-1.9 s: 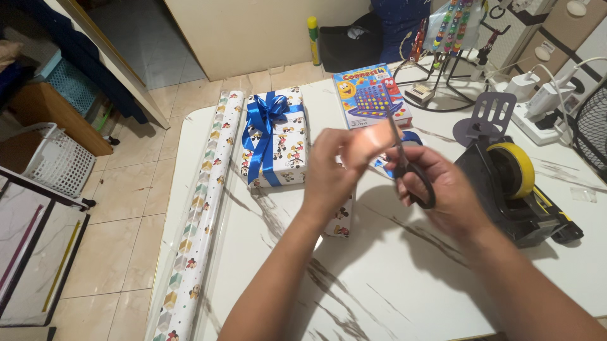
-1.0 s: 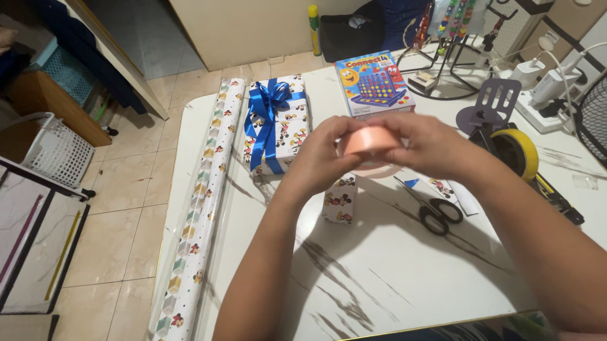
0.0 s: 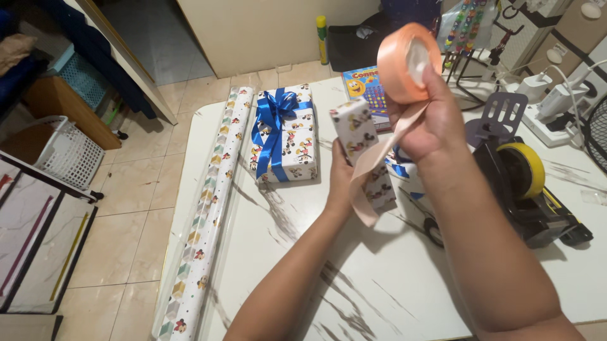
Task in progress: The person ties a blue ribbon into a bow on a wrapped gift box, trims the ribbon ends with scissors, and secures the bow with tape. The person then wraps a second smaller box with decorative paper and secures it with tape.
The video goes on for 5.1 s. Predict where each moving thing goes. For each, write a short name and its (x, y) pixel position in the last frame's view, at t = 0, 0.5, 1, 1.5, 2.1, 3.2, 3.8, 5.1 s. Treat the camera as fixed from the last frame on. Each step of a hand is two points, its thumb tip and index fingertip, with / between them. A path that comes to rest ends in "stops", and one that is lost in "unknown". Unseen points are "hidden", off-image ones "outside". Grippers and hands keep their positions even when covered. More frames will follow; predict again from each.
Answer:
peach satin ribbon roll: (410, 63) (398, 91) (378, 131) (364, 193) stops
small slim box in Mickey Mouse paper: (364, 156) (373, 167) (343, 159) (333, 173) (341, 184) (376, 177) (376, 195) (400, 189)
left hand: (380, 157)/(356, 138) (373, 152)/(365, 149) (341, 127)/(348, 143) (345, 143)/(343, 149) (346, 140)/(353, 158) (376, 149)/(364, 133) (364, 156)/(358, 166) (355, 142)/(348, 158)
right hand: (430, 68)/(414, 61) (412, 91)/(404, 86) (383, 126)/(371, 123) (377, 156)/(373, 169) (376, 161)/(371, 161) (394, 153)/(386, 135) (387, 163)/(374, 154) (399, 148)/(378, 150)

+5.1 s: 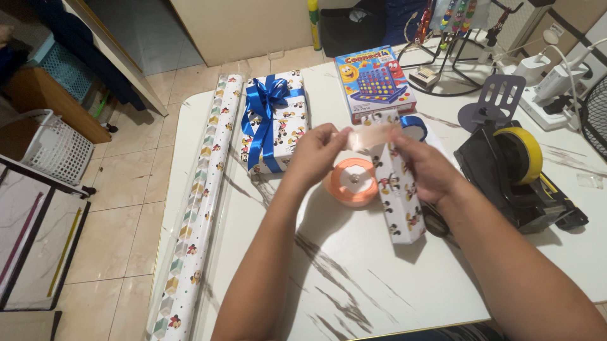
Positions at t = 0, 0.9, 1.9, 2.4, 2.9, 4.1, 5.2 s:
small slim box in Mickey Mouse paper: (396, 178) (403, 168) (397, 175) (390, 171) (388, 170) (386, 166) (382, 177)
left hand: (350, 130)/(343, 147) (343, 148)/(334, 148) (358, 167)/(386, 154) (373, 143)/(377, 135) (374, 140)/(379, 133) (366, 134)/(359, 106) (362, 141)/(353, 125)
right hand: (396, 135)/(374, 138) (415, 127)/(399, 131) (401, 134)/(385, 135) (386, 157)/(375, 130) (380, 151)/(378, 120) (378, 152)/(388, 120) (394, 144)/(393, 143)

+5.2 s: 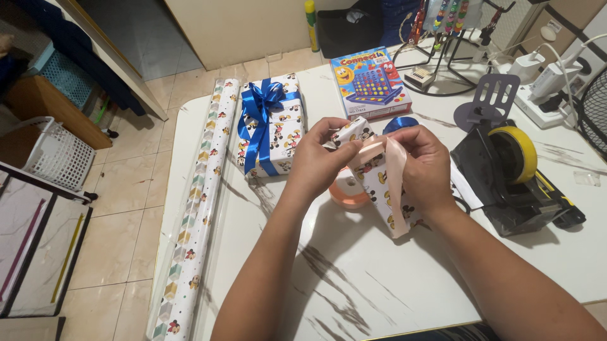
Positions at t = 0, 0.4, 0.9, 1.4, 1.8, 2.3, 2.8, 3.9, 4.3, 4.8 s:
black-handled scissors: (460, 205) (460, 205) (460, 205) (423, 210) (428, 222) (374, 241) (308, 242) (298, 233) (339, 232) (315, 235)
small slim box in Mickey Mouse paper: (378, 178) (380, 181) (347, 196) (313, 220) (320, 229) (325, 232) (303, 229) (303, 229) (312, 229) (306, 226)
left hand: (358, 143)/(349, 127) (366, 148)/(352, 130) (320, 160)/(305, 142) (270, 205)/(258, 203) (283, 214)/(256, 204) (280, 222)/(284, 216) (275, 220)/(282, 203) (279, 221)/(284, 200) (278, 216)/(281, 197) (278, 213)/(281, 194)
right hand: (390, 145)/(389, 145) (389, 144)/(388, 144) (373, 156)/(368, 159) (439, 225)/(442, 208) (439, 215)/(434, 205) (395, 252)/(370, 225) (314, 242)/(317, 239) (317, 237)/(308, 227) (347, 233)/(340, 227) (320, 245)/(320, 226)

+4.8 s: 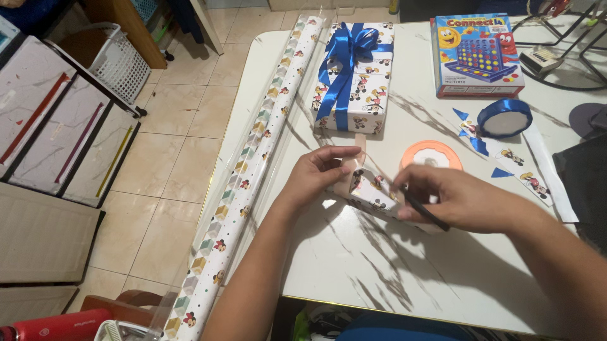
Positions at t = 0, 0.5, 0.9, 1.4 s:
black-handled scissors: (412, 201) (390, 194) (379, 188) (383, 189)
right hand: (397, 214)/(395, 195) (380, 212)/(384, 199) (370, 205)/(376, 192) (374, 209)/(380, 194)

